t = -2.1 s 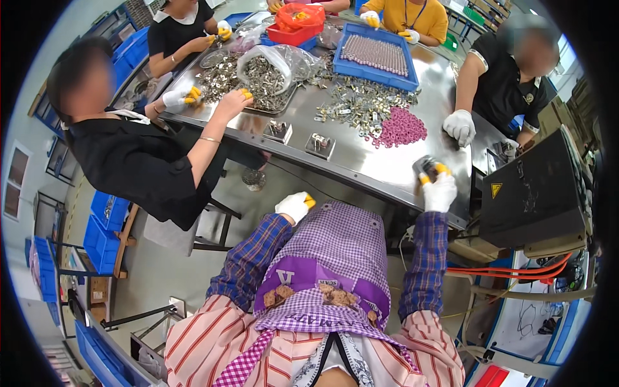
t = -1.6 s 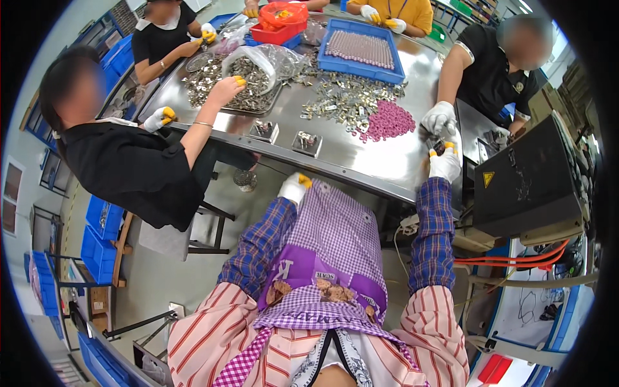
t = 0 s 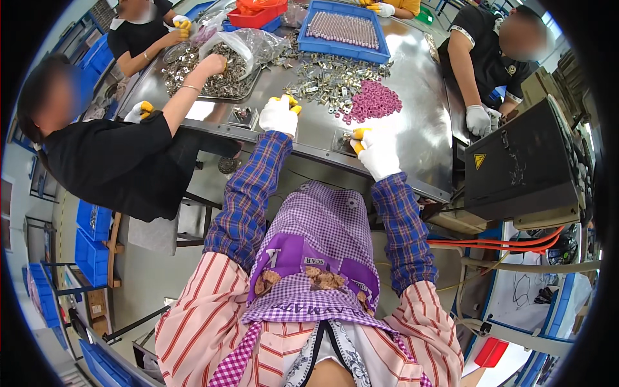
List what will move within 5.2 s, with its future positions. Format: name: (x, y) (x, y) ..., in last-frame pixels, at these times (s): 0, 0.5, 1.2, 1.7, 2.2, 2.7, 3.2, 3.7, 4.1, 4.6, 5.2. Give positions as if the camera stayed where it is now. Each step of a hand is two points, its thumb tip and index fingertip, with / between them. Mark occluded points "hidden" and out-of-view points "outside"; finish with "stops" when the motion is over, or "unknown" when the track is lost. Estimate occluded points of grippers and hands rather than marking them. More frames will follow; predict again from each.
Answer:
square metal assembly jig: (345, 142) (350, 140) (373, 148) (424, 126) (426, 126) (428, 126) (425, 126) (425, 128) (426, 129) (425, 127) (425, 124)
square metal assembly jig: (243, 117) (243, 117) (243, 117) (243, 117) (243, 117) (260, 120) (281, 124) (365, 148) stops
left hand: (299, 109)/(288, 105) (342, 131)/(340, 131) (348, 135)/(345, 119) (431, 315)/(479, 284) (403, 331)/(433, 307) (294, 105)/(287, 72) (292, 107)/(289, 98) (352, 75)/(354, 71) (337, 80)/(339, 77) (285, 85)/(286, 72) (304, 112)/(287, 87)
right hand: (358, 143)/(357, 133) (355, 142)/(355, 132) (371, 159)/(377, 142) (423, 132)/(434, 131) (425, 133)/(435, 130) (425, 134)/(437, 132) (423, 133)/(434, 132) (423, 137)/(435, 133) (424, 140)/(435, 131) (421, 135)/(434, 130) (422, 131)/(433, 130)

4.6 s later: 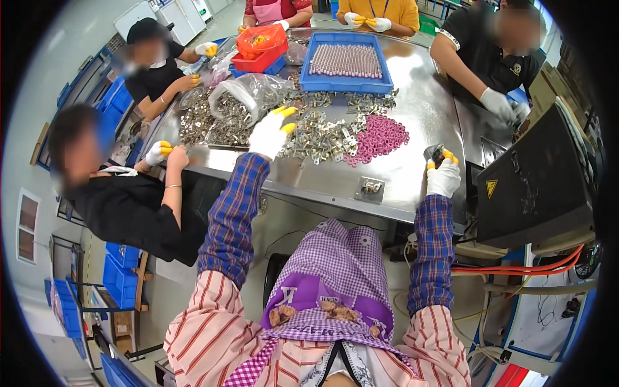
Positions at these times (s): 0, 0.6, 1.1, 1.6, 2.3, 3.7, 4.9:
left hand: (289, 131)/(290, 117) (313, 154)/(293, 131) (307, 158)/(299, 154) (342, 181)/(339, 174) (342, 186)/(337, 179) (362, 169)/(365, 167) (346, 182)/(342, 175)
right hand: (432, 163)/(445, 156) (433, 159)/(444, 156) (432, 159)/(445, 157) (432, 160)/(447, 160) (433, 158)/(448, 158) (393, 125)/(398, 119) (401, 155)/(403, 148)

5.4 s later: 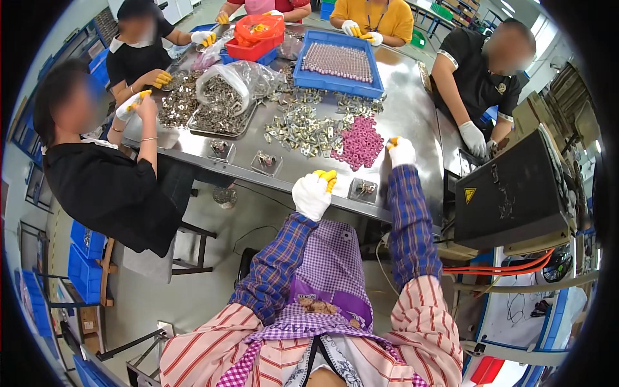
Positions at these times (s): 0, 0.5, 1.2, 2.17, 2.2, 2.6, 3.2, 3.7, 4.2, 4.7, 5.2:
square metal assembly jig: (364, 191) (364, 191) (363, 190) (424, 163) (423, 161) (421, 160) hidden hidden hidden hidden hidden
square metal assembly jig: (266, 163) (266, 163) (266, 163) (271, 167) (276, 168) (348, 188) (348, 188) (348, 188) (350, 187) (356, 194) (408, 170)
left hand: (330, 181)/(329, 174) (331, 182)/(328, 173) (356, 172)/(354, 171) (262, 142)/(256, 144) (266, 143)/(260, 147) (308, 151)/(303, 144) (331, 170)/(333, 162) (315, 174)/(311, 164) (327, 171)/(326, 166) (353, 175)/(349, 170) (232, 129)/(219, 130)
right hand: (389, 146)/(391, 142) (385, 181)/(390, 177) (366, 191)/(368, 183) (418, 167)/(429, 164) (420, 165)/(432, 162) (418, 163)/(431, 159) (397, 153)/(405, 149) (373, 168)/(380, 165) (362, 184)/(364, 173) (358, 190)/(361, 176) (401, 177)/(412, 166)

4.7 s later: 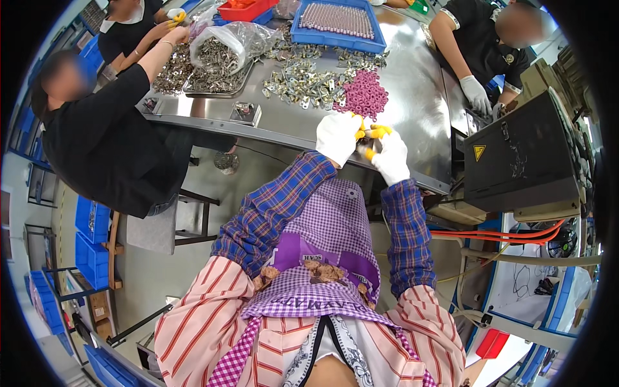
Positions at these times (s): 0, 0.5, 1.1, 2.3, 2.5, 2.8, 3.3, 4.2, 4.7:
square metal assembly jig: (365, 145) (418, 127) (429, 117) hidden hidden hidden hidden hidden hidden
square metal assembly jig: (245, 113) (245, 113) (245, 113) (362, 141) (362, 141) (360, 141) (369, 147) (362, 143) (426, 121)
square metal assembly jig: hidden hidden hidden hidden hidden hidden hidden (210, 111) (259, 118)
left hand: (360, 129)/(356, 125) (233, 85)/(219, 87) (318, 104)/(311, 101) (324, 131)/(322, 123) (329, 128)/(328, 122) (347, 125)/(347, 121) (361, 130)/(358, 123) (321, 126)/(321, 109) (236, 100)/(239, 101)
right hand: (366, 145)/(369, 130) (411, 135)/(422, 126) (424, 121)/(437, 119) (374, 141)/(376, 135) (370, 140)/(371, 133) (369, 141)/(369, 132) (368, 146)/(372, 130) (368, 156)/(370, 138) (419, 125)/(431, 122)

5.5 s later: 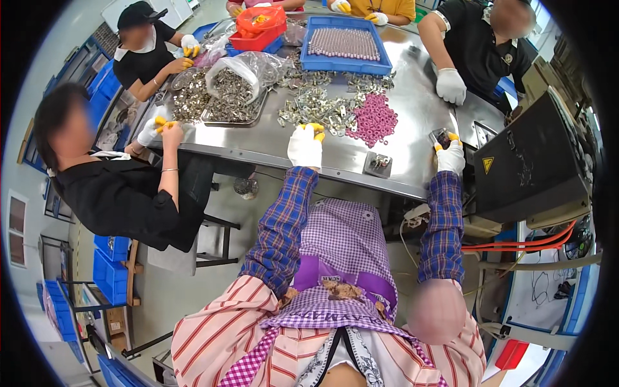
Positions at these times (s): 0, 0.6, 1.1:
left hand: (319, 137)/(315, 129) (326, 144)/(322, 141) (347, 157)/(343, 151)

